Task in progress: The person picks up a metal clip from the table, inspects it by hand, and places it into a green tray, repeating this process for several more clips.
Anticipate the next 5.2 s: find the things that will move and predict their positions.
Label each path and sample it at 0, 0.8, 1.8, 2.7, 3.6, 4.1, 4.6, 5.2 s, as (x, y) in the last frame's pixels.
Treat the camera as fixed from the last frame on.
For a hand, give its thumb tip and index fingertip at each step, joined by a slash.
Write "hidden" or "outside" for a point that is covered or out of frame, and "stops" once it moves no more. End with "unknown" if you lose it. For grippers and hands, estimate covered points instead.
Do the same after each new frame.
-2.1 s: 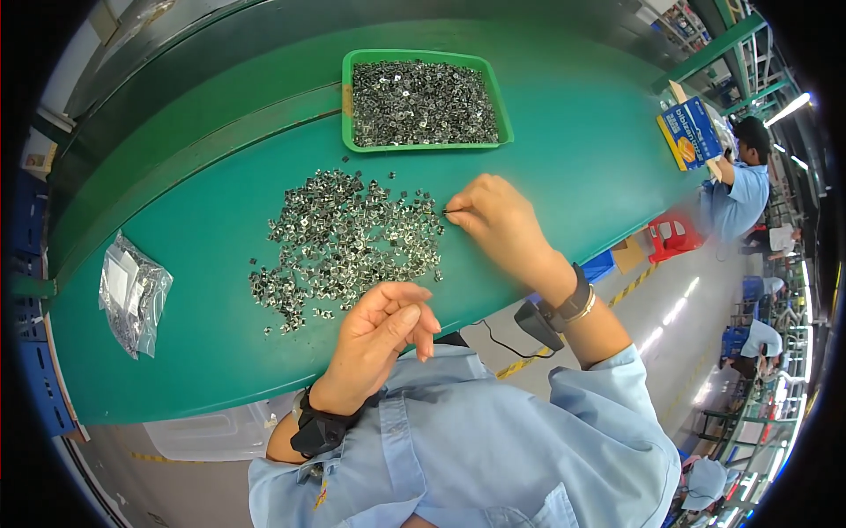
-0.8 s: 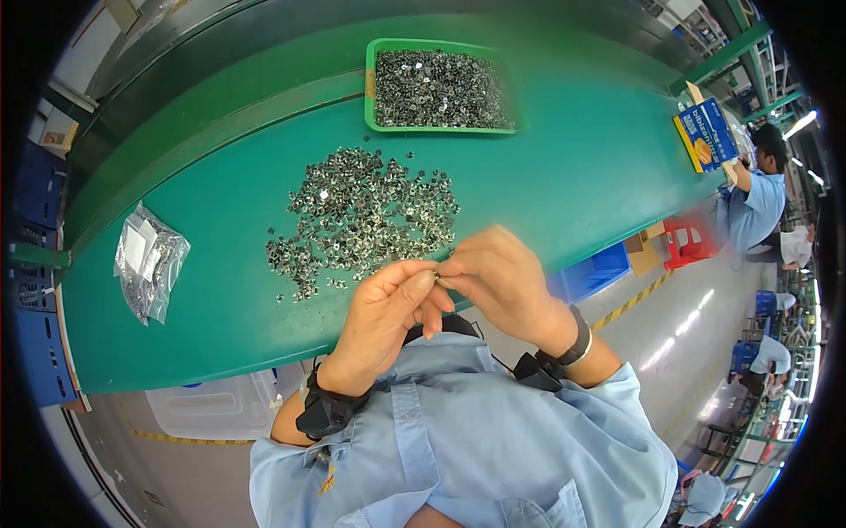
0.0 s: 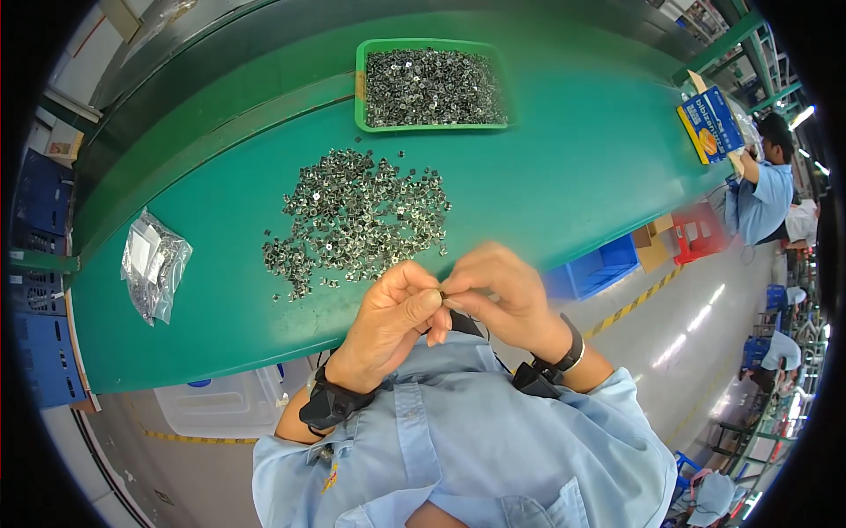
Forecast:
small metal clip: (443, 294) (440, 292) (445, 264) hidden hidden hidden hidden hidden
small metal clip: hidden hidden hidden (440, 180) (421, 242) (421, 244) (428, 234) (420, 261)
left hand: (427, 287)/(431, 293) (422, 283)/(431, 290) (419, 270)/(433, 276) (411, 275)/(427, 276) (416, 252)/(421, 242) (410, 254)/(414, 240) (395, 228)/(391, 228) (404, 256)/(418, 263)
right hand: (450, 300)/(449, 289) (448, 296)/(450, 287) (456, 261)/(457, 253) (453, 188)/(452, 176) (436, 249)/(435, 232) (433, 251)/(432, 232) (434, 242)/(437, 226) (432, 267)/(431, 254)

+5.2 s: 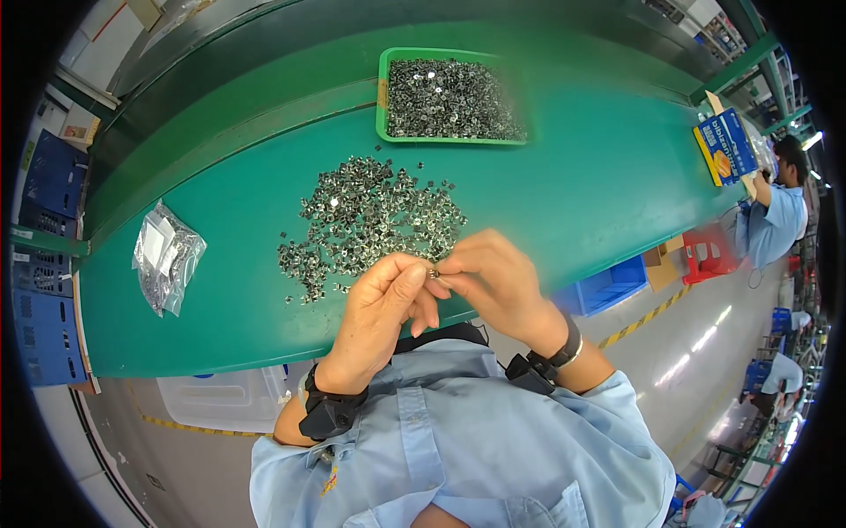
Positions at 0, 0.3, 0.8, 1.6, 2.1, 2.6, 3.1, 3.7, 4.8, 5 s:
small metal clip: (434, 273) (435, 280) (443, 291) (444, 296) (443, 290) (464, 237) hidden hidden hidden hidden
small metal clip: hidden hidden hidden hidden hidden hidden (455, 183) (435, 267) (437, 283) (437, 285)
left hand: (419, 268)/(432, 276) (421, 279)/(432, 279) (427, 286)/(436, 289) (424, 290)/(434, 292) (427, 281)/(433, 291) (423, 274)/(439, 277) stops
right hand: (445, 280)/(445, 268) (442, 288)/(445, 276) (448, 298)/(451, 282) (450, 301)/(455, 292) (447, 297)/(455, 288) (470, 240)/(475, 236) (470, 180)/(466, 169) (452, 273)/(447, 257) (450, 292)/(450, 274) (452, 293)/(447, 278)

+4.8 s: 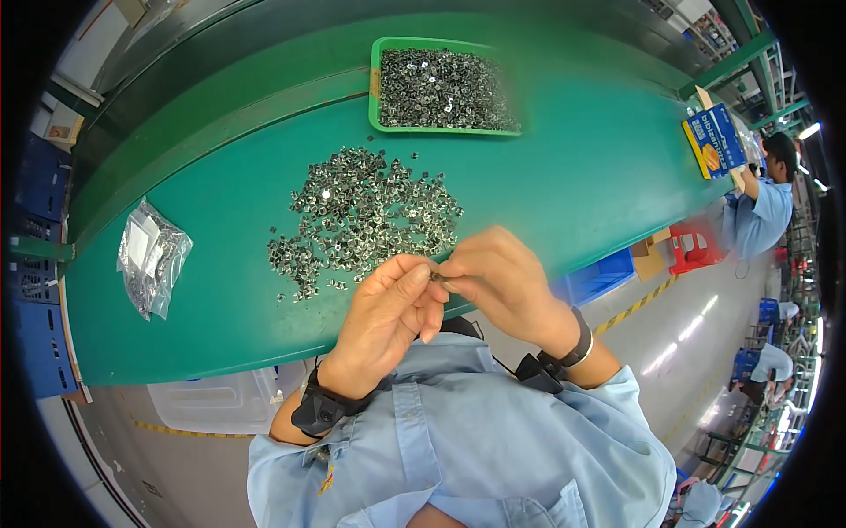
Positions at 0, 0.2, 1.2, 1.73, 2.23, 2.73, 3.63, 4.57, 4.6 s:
small metal clip: (436, 276) (435, 278) (440, 282) (442, 287) (443, 287) (444, 286) (447, 290) hidden hidden
left hand: (415, 267)/(433, 269) (416, 267)/(434, 271) (425, 277)/(431, 284) (423, 278)/(434, 285) (427, 283)/(433, 288) (427, 281)/(437, 285) (429, 280)/(438, 292) (417, 274)/(435, 273) (417, 274)/(435, 273)
right hand: (449, 285)/(450, 267) (451, 286)/(447, 271) (446, 291)/(450, 275) (450, 292)/(454, 280) (449, 295)/(452, 289) (451, 291)/(457, 282) (452, 292)/(457, 285) (455, 177)/(447, 167) (455, 179)/(446, 169)

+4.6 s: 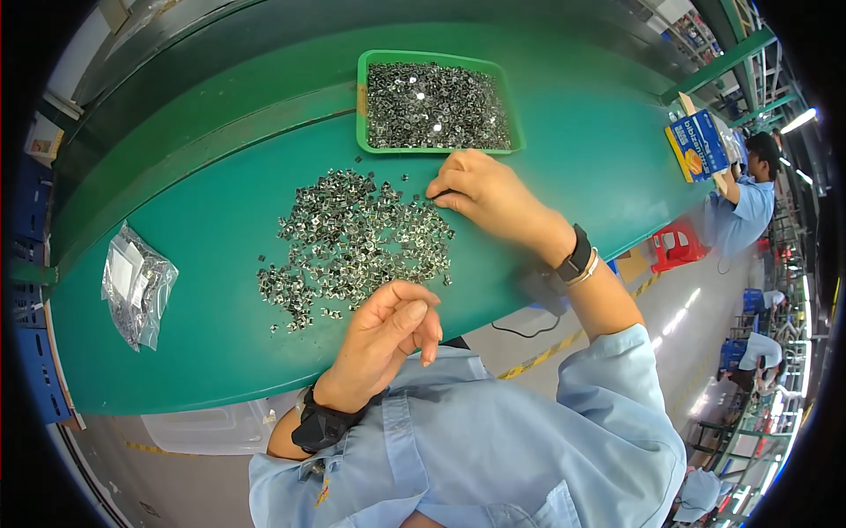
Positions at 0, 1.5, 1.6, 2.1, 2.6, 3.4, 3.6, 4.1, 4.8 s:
small metal clip: (431, 198) (426, 303) (427, 303) (441, 309) (439, 315) (438, 305) (438, 310) hidden hidden
left hand: (414, 302)/(432, 300) (411, 301)/(426, 299) (414, 302)/(426, 300) (425, 306)/(431, 312) (420, 303)/(433, 311) (419, 299)/(430, 307) (420, 300)/(431, 308) (404, 285)/(419, 282) (415, 295)/(428, 289)
right hand: (446, 200)/(437, 190) (438, 305)/(438, 295) (440, 306)/(440, 296) (447, 314)/(450, 304) (448, 317)/(450, 310) (444, 311)/(451, 303) unknown

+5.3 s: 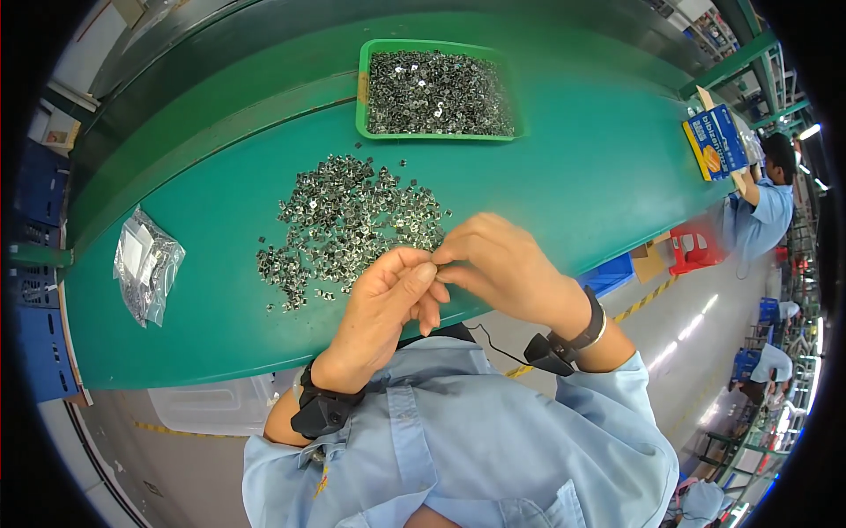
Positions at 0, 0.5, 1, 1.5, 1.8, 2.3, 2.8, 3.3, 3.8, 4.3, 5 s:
small metal clip: (435, 267) (441, 258) (431, 260) (418, 280) (420, 289) (428, 288) (430, 291) (430, 291) (429, 279) hidden hidden
left hand: (424, 265)/(438, 265) (414, 258)/(429, 256) (414, 259)/(429, 255) (401, 279)/(415, 279) (405, 286)/(417, 287) (411, 284)/(418, 286) (406, 282)/(421, 291) (411, 285)/(421, 290) (408, 274)/(422, 276) (399, 272)/(415, 269) (415, 274)/(432, 266)
right hand: (445, 275)/(445, 260) (454, 263)/(455, 250) (442, 265)/(445, 252) (431, 286)/(431, 274) (427, 295)/(429, 282) (434, 295)/(436, 281) (435, 299)/(440, 285) (431, 299)/(436, 290) (435, 279)/(441, 274) (470, 135)/(472, 128) (447, 267)/(451, 249)

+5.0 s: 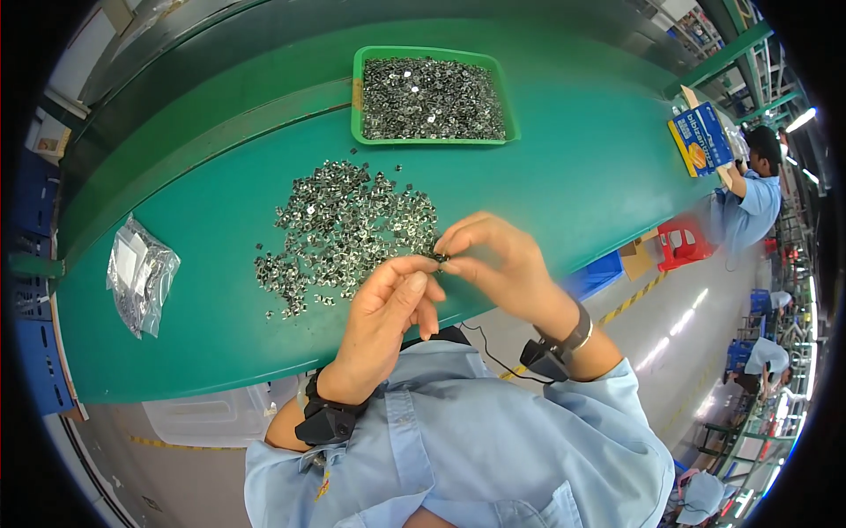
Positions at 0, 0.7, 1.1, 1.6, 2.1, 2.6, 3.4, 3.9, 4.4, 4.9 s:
small metal clip: (439, 257) (425, 285) (425, 286) (432, 296) (434, 296) (433, 297) hidden hidden hidden hidden
small metal clip: hidden hidden hidden hidden hidden hidden hidden (436, 210) (450, 213) (424, 274)
left hand: (415, 276)/(432, 268) (410, 286)/(429, 277) (411, 284)/(423, 283) (415, 293)/(424, 292) (412, 288)/(423, 290) (420, 290)/(421, 294) (397, 273)/(416, 275) (398, 278)/(414, 280) (401, 278)/(417, 277) (408, 276)/(425, 268)
right hand: (446, 268)/(450, 250) (436, 291)/(439, 279) (435, 289)/(440, 280) (438, 302)/(444, 291) (441, 301)/(445, 292) (439, 303)/(442, 297) (461, 111)/(465, 107) (449, 217)/(446, 207) (461, 220)/(462, 211) (435, 278)/(437, 267)

